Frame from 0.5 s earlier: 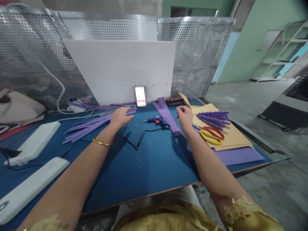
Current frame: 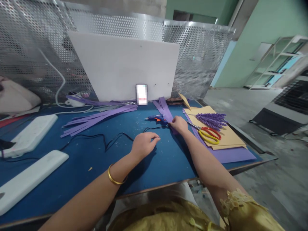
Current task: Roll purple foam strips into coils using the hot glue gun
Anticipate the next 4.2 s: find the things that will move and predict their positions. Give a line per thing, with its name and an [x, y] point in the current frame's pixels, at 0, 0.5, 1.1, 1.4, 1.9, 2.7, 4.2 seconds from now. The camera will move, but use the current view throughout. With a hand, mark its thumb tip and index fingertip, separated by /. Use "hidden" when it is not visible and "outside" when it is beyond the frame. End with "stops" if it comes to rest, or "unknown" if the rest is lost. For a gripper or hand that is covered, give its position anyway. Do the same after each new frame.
wide purple foam strip: [166, 116] [166, 115] [149, 115] [144, 120] [136, 150] [142, 153] [146, 155]
left hand: [159, 139]/[161, 141] [159, 140]/[161, 143] [149, 123]/[150, 123] [143, 122]/[142, 122] [128, 114]/[133, 115] [138, 117]/[140, 122] [141, 120]/[143, 123]
right hand: [170, 123]/[173, 122] [173, 120]/[175, 122] [153, 132]/[151, 131] [149, 144]/[144, 143] [142, 155]/[148, 154] [165, 117]/[167, 118] [156, 128]/[157, 130]

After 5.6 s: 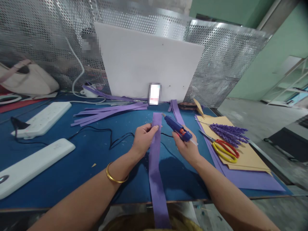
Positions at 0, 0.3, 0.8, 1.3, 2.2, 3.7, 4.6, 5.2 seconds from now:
wide purple foam strip: [154, 164] [154, 164] [154, 163] [155, 161] [154, 162] [154, 160] [154, 163] [180, 142]
blue hot glue gun: [178, 128] [178, 128] [177, 129] [176, 128] [174, 130] [177, 127] [171, 128] [170, 125]
left hand: [160, 126]/[161, 131] [159, 126]/[160, 131] [160, 126]/[161, 128] [159, 125]/[161, 127] [158, 123]/[158, 126] [156, 121]/[155, 126] [152, 122]/[154, 119] [153, 122]/[152, 121]
right hand: [172, 133]/[178, 138] [172, 132]/[178, 138] [172, 133]/[177, 138] [172, 133]/[177, 139] [170, 135]/[177, 140] [172, 132]/[176, 138] [172, 131]/[171, 130] [169, 138]/[167, 137]

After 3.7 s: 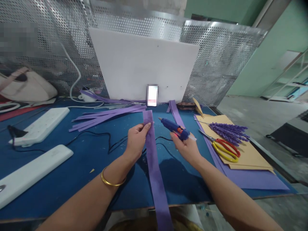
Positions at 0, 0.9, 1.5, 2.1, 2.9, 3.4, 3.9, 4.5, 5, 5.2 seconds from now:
wide purple foam strip: [153, 164] [153, 166] [179, 143] [179, 131] [191, 150] [195, 151] [198, 150] [202, 149] stops
blue hot glue gun: [175, 129] [169, 129] [168, 126] stops
left hand: [153, 123]/[153, 128] [149, 124]/[152, 122] [150, 124]/[150, 123] [150, 129]/[150, 130] [166, 135]/[163, 131] [165, 135]/[163, 134] [165, 134]/[162, 133] [161, 131]/[156, 130] stops
right hand: [170, 134]/[175, 139] [170, 132]/[170, 131] [167, 139]/[166, 139] [199, 116]/[204, 116] [166, 134]/[167, 136] [165, 137]/[168, 139] [166, 136]/[171, 139] [171, 132]/[176, 137] [170, 132]/[175, 137] [167, 134]/[174, 137]

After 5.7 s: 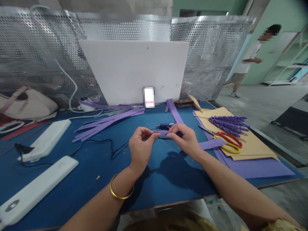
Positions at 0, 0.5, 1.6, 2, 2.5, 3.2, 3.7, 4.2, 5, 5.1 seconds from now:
left hand: [159, 132]/[151, 132] [160, 133]/[155, 128] [163, 136]/[163, 136] [164, 136]/[165, 137] [165, 138]/[166, 139] [159, 133]/[160, 137] [156, 130]/[156, 135] [158, 130]/[156, 134] [154, 129]/[156, 133] [154, 128]/[156, 131]
right hand: [167, 133]/[173, 137] [168, 132]/[175, 137] [167, 134]/[174, 139] [167, 136]/[173, 140] [164, 138]/[172, 141] [166, 135]/[174, 138] stops

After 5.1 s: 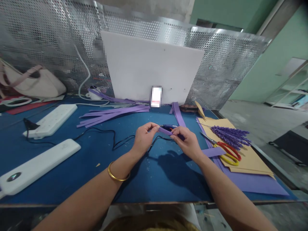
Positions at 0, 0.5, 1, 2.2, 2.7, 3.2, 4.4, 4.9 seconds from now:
wide purple foam strip: [202, 152] [201, 153] [201, 152] [202, 153] [202, 153] [201, 153] [202, 153] [176, 156]
left hand: [160, 126]/[161, 129] [166, 134]/[165, 136] [166, 134]/[166, 138] [161, 126]/[160, 131] [164, 134]/[165, 136] [165, 135]/[166, 138] [166, 129]/[163, 133] [151, 118]/[148, 122]
right hand: [171, 135]/[174, 138] [170, 137]/[173, 141] [169, 137]/[172, 141] [171, 135]/[174, 138] [170, 136]/[172, 140] [169, 137]/[172, 141] [171, 134]/[173, 137] [163, 146]/[169, 147]

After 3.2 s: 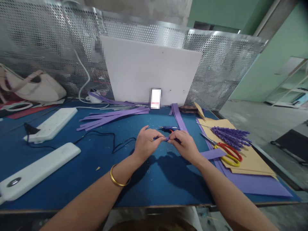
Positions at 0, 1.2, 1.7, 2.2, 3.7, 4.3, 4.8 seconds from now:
wide purple foam strip: [201, 155] [202, 155] [176, 158] [177, 160] [143, 171] [146, 170] [149, 169]
blue hot glue gun: [168, 130] [168, 130] [168, 130] [168, 130] [180, 130] [169, 141] [168, 141]
left hand: [165, 138]/[166, 140] [165, 131]/[163, 135] [150, 120]/[147, 124] [152, 122]/[150, 124] [152, 123]/[151, 126] unknown
right hand: [169, 139]/[172, 143] [171, 136]/[173, 139] [163, 149]/[169, 149] [161, 149]/[167, 150] [172, 135]/[173, 134] [163, 147]/[170, 147] [163, 147]/[170, 147]

